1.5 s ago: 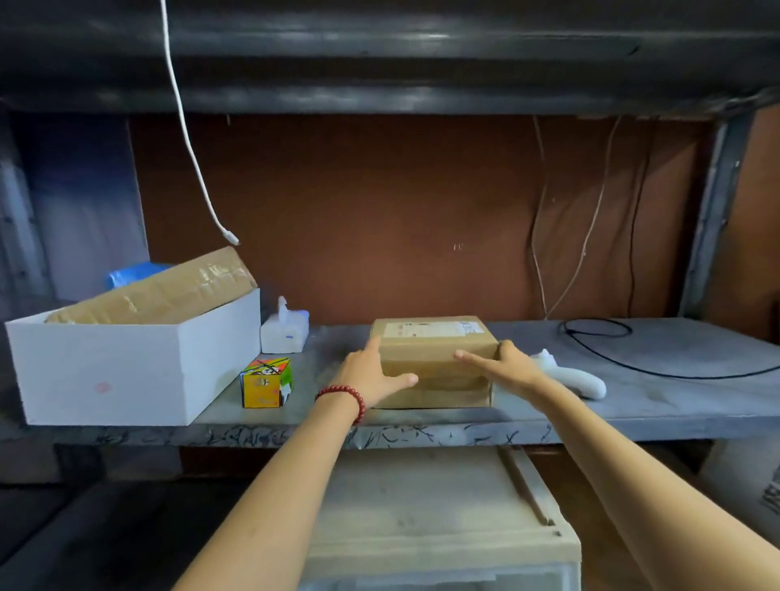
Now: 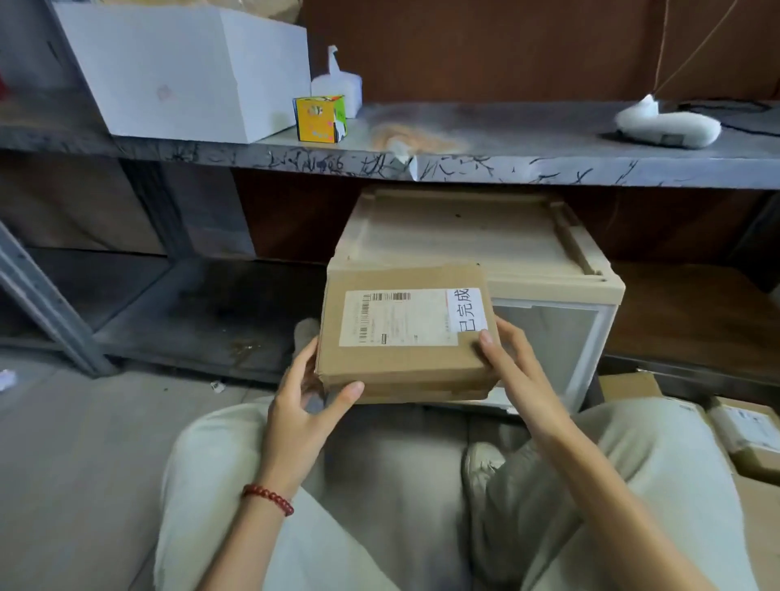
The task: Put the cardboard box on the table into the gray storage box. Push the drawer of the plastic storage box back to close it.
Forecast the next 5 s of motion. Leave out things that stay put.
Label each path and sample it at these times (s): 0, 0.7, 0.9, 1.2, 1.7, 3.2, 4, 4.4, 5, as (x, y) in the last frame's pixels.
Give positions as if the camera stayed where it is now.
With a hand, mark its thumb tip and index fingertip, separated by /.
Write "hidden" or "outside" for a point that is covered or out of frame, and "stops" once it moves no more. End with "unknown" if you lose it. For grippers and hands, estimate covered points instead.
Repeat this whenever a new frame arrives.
cardboard box with white shipping label: (406, 331) (384, 376) (378, 390) (377, 391) (395, 375) outside (768, 540) outside outside
left hand: (366, 387)/(329, 336) (326, 393)/(283, 349) (320, 394)/(276, 350) (320, 398)/(277, 352) (346, 427)/(316, 376) outside outside outside (513, 334)/(498, 296)
right hand: (484, 333)/(480, 316) (461, 344)/(429, 356) (459, 351)/(440, 356) (445, 355)/(418, 366) (427, 390)/(456, 350) outside outside outside (601, 350)/(617, 322)

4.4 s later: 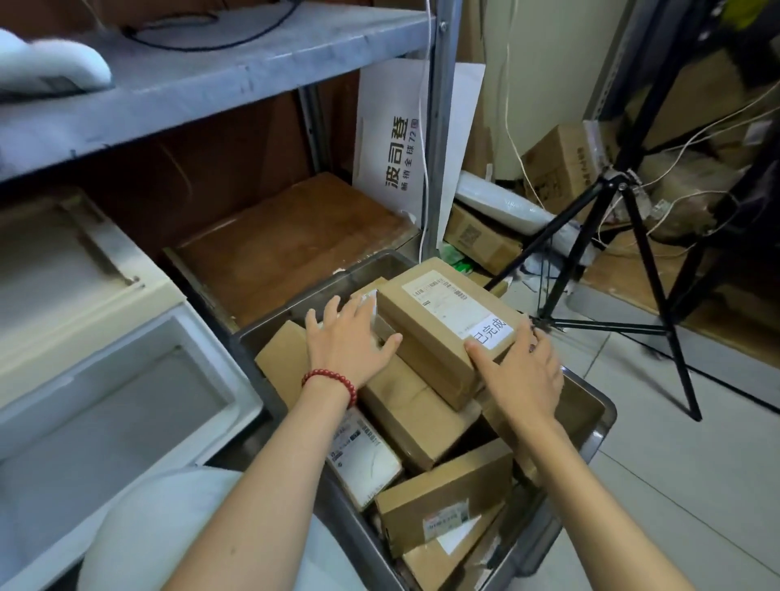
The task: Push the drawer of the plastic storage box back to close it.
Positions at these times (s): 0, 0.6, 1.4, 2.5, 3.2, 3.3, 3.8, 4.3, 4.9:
cardboard box with white shipping label: (448, 327) (463, 301) (463, 301) (463, 301) (463, 301) (463, 301) (463, 301) (463, 301) hidden
translucent ribbed storage box door: hidden hidden outside outside outside outside outside (18, 463) (29, 422)
left hand: (401, 327)/(372, 286) (2, 477)/outside outside outside outside outside outside (65, 583)/(37, 558) (84, 523)/(51, 494)
right hand: (472, 338)/(527, 314) (123, 413)/(133, 356) (22, 401)/(25, 385) (47, 465)/(39, 423) (106, 507)/(93, 469) (100, 505)/(94, 468) (128, 526)/(109, 486) (166, 501)/(146, 472) (130, 481)/(135, 434)

